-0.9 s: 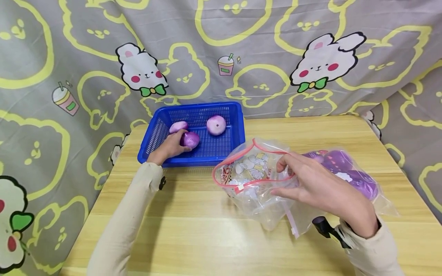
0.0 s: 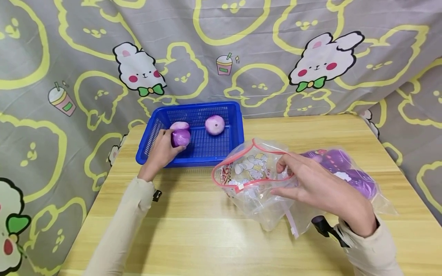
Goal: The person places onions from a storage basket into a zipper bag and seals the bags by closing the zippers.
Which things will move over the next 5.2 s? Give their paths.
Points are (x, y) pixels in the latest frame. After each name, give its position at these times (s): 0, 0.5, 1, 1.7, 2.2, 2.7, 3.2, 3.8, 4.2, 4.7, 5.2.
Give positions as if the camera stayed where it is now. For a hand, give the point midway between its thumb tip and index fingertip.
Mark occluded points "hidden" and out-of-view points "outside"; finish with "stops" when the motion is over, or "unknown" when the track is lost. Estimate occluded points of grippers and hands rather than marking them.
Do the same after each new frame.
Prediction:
purple onion: (181, 138) (181, 133) (188, 131) (202, 130) (221, 147) (230, 161) (242, 174) (251, 175) (270, 205) stops
left hand: (178, 138) (178, 132) (185, 132) (198, 133) (215, 150) (226, 164) (240, 173) (245, 177) (241, 177) (227, 160) (218, 147)

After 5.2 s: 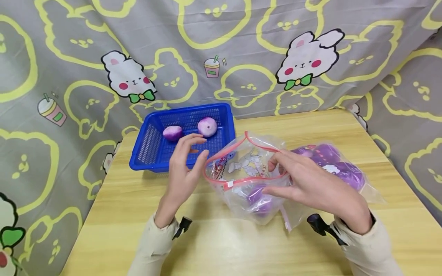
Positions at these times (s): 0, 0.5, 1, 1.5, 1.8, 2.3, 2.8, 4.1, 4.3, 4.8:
left hand: (207, 147) (198, 142) (203, 135) (211, 122) (210, 116) (208, 113) (209, 126) (211, 125) (211, 129) (216, 129)

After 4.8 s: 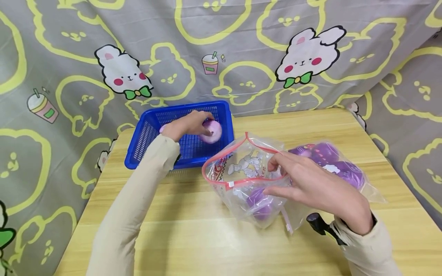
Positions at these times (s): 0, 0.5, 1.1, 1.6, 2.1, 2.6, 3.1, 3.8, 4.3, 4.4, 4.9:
purple and white onion: (211, 132) (213, 130) (205, 131) (203, 132) (206, 133) (220, 149) (234, 164) (234, 174) (256, 174) stops
left hand: (214, 127) (214, 126) (205, 127) (201, 128) (201, 132) (215, 151) (231, 165) (232, 175) (233, 176) (232, 175) (221, 162)

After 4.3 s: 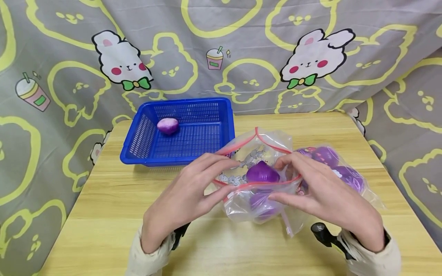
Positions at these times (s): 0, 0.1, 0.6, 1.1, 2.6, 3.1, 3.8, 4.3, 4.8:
left hand: (238, 179) (237, 177) (227, 164) (196, 148) (181, 132) (179, 117) (179, 116) (173, 120) (171, 123)
right hand: (274, 186) (275, 186) (274, 180) (268, 181) (265, 182) (267, 181) stops

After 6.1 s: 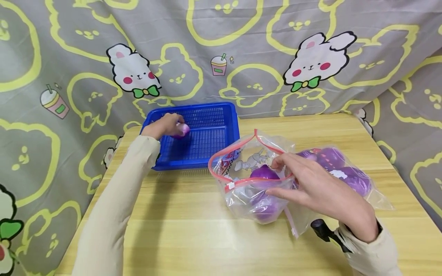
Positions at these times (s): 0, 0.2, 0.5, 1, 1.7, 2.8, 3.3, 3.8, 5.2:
small purple and white onion: (181, 130) (183, 133) (185, 134) (191, 136) (196, 136) (207, 137) (221, 149) (241, 169) (270, 203)
left hand: (184, 127) (185, 130) (188, 132) (193, 135) (198, 136) (209, 140) (221, 156) (243, 176) (249, 200)
right hand: (271, 181) (271, 181) (271, 183) (271, 183) (271, 182) (272, 182) (273, 182) (271, 182) (288, 181)

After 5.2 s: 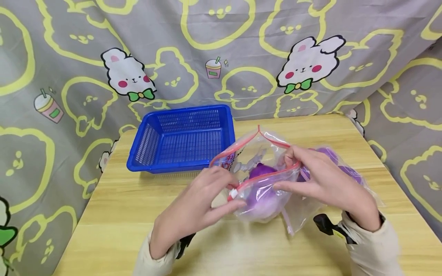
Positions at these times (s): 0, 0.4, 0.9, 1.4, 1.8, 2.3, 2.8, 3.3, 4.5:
purple and white onion: (262, 177) (251, 185) (256, 180) hidden hidden hidden hidden hidden hidden
clear bag with red zipper: (256, 176) (248, 185) (255, 177) (255, 204) (254, 207) (247, 202) (246, 200) (232, 199) (203, 190)
left hand: (244, 200) (247, 217) (266, 195) (229, 200) (212, 201) (195, 195) (189, 183) (237, 191) (262, 188)
right hand: (282, 180) (270, 171) (272, 201) (307, 202) (308, 186) (311, 179) (308, 181) (276, 190) unknown

